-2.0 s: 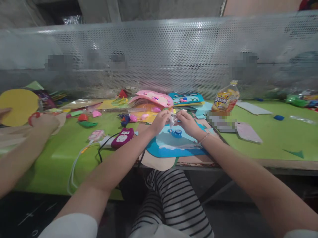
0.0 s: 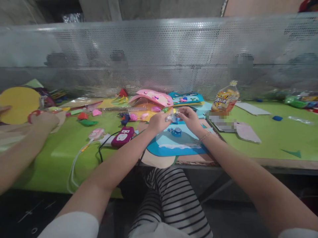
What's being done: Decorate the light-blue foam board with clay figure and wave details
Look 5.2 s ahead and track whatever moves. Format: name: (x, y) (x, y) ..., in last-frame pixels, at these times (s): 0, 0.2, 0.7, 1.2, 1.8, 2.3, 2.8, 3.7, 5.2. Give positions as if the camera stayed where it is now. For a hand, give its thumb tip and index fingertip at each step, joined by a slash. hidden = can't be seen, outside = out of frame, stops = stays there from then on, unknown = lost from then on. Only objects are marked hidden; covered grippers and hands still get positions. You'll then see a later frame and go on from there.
left hand: (172, 121)/(170, 119) (167, 122)/(164, 119) (165, 105)/(177, 115) (165, 106)/(176, 111) (172, 110)/(179, 115) (177, 117)/(177, 120) (175, 118)/(172, 116) (173, 116)/(173, 114) (179, 122)/(178, 121)
right hand: (179, 113)/(180, 112) (179, 113)/(182, 114) (174, 119)/(175, 120) (171, 124)/(169, 125) (173, 122)/(170, 121) (176, 119)/(170, 113) (172, 123)/(171, 110) (179, 113)/(178, 113) (174, 119)/(173, 119)

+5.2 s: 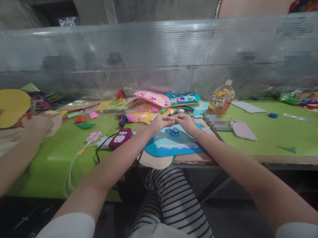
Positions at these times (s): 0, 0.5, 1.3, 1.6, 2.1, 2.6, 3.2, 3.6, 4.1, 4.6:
left hand: (176, 123)/(175, 121) (176, 121)/(174, 120) (172, 115)/(174, 117) (173, 116)/(175, 120) (172, 115)/(175, 117) (173, 115)/(174, 116) (172, 116)/(172, 116) (169, 115)/(169, 117) (176, 119)/(175, 120) (170, 114)/(169, 117)
right hand: (171, 119)/(171, 120) (172, 117)/(172, 115) (170, 120)/(172, 116) (171, 120)/(172, 121) (173, 115)/(172, 120) (171, 119)/(169, 117) (171, 118)/(169, 117) (177, 112)/(177, 114) (172, 119)/(171, 113) (176, 112)/(174, 112)

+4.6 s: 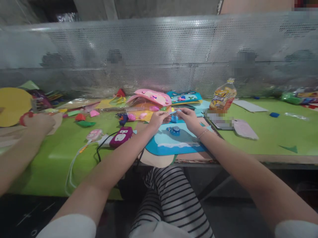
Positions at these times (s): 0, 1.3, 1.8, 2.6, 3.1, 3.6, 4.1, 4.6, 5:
small clear bag of white clay: (173, 114) (158, 117) (159, 116) (167, 115) (167, 116) (169, 116) (171, 120) (171, 118) (170, 116)
left hand: (171, 112)/(170, 116) (160, 124)/(158, 121) (162, 123)/(162, 118) (167, 120)/(165, 111) (164, 122)/(167, 113) (169, 120)/(169, 116) (172, 123)/(171, 120) (173, 121)/(172, 117) (174, 118)/(170, 116)
right hand: (177, 111)/(175, 111) (175, 114)/(171, 112) (172, 116)/(172, 116) (175, 114)/(176, 114) (179, 108)/(177, 112) (175, 117)/(172, 114) (173, 122)/(170, 122) (176, 117)/(175, 119) (181, 111)/(179, 108)

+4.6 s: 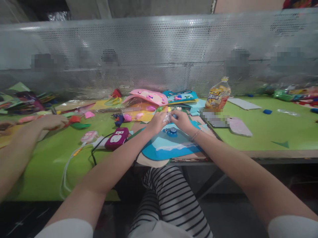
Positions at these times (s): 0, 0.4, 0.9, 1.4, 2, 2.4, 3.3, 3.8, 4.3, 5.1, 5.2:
left hand: (170, 121)/(169, 116) (170, 118)/(167, 115) (171, 119)/(168, 116) (166, 120)/(167, 114) (171, 122)/(168, 120) (171, 123)/(170, 121) (166, 116)/(170, 116) (171, 118)/(171, 119) (168, 114)/(166, 118) stops
right hand: (172, 117)/(171, 118) (177, 111)/(175, 108) (173, 112)/(172, 113) (171, 117)/(167, 115) (170, 120)/(169, 122) (169, 120)/(170, 123) (176, 115)/(174, 112) (170, 116)/(173, 121) stops

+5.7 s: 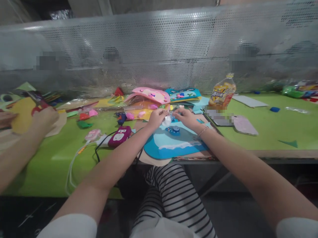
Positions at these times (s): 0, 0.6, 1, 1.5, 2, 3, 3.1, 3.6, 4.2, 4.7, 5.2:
small clear bag of white clay: (167, 120) (169, 120) (169, 120) (169, 120) (169, 120) (168, 118) (167, 118) (168, 121) (177, 107) (174, 112) (172, 113)
left hand: (169, 112)/(168, 115) (171, 112)/(170, 116) (171, 112)/(169, 117) (170, 112)/(170, 115) (170, 112)/(171, 115) (165, 111)/(168, 114) (165, 111)/(166, 115) (167, 112)/(167, 116) (163, 107)/(165, 110) (173, 118)/(171, 114) (173, 115)/(172, 113)
right hand: (172, 114)/(175, 118) (172, 115)/(173, 118) (171, 115)/(173, 118) (171, 114)/(174, 117) (171, 114)/(173, 118) (174, 113)/(175, 116) (174, 112)/(175, 116) (172, 113)/(176, 118) (184, 102)/(186, 109) (177, 113)/(174, 108) (172, 113)/(168, 111)

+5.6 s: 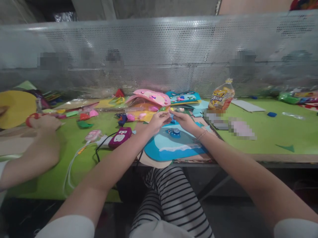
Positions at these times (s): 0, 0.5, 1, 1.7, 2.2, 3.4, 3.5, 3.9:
left hand: (172, 114)/(169, 115) (173, 117)/(170, 115) (174, 117)/(172, 116) (173, 117)/(174, 116) (171, 112)/(171, 114) (164, 116)/(168, 115) unknown
right hand: (172, 118)/(167, 112) (179, 108)/(174, 109) (171, 117)/(172, 116) (171, 117)/(169, 115) (178, 109)/(177, 106) (176, 118)/(176, 110) (173, 120)/(172, 110) (177, 113)/(176, 113)

